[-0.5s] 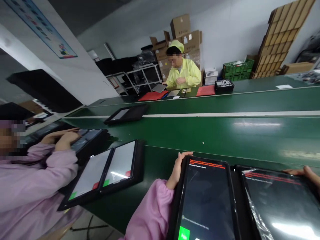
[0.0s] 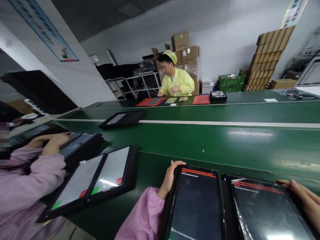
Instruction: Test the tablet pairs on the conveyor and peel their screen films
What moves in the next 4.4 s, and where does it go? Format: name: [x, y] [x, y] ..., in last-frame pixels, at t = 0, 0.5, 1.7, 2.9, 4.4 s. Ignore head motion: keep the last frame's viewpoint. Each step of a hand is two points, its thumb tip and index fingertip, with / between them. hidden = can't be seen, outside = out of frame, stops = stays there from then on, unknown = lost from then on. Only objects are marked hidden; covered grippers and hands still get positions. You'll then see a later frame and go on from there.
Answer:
black tray with two tablets: [227, 212] [231, 232] [229, 238] stops
left hand: [172, 159]/[185, 165] [173, 160]/[179, 160] [171, 191]/[171, 179] [184, 179]/[189, 175] [213, 205]/[209, 191]

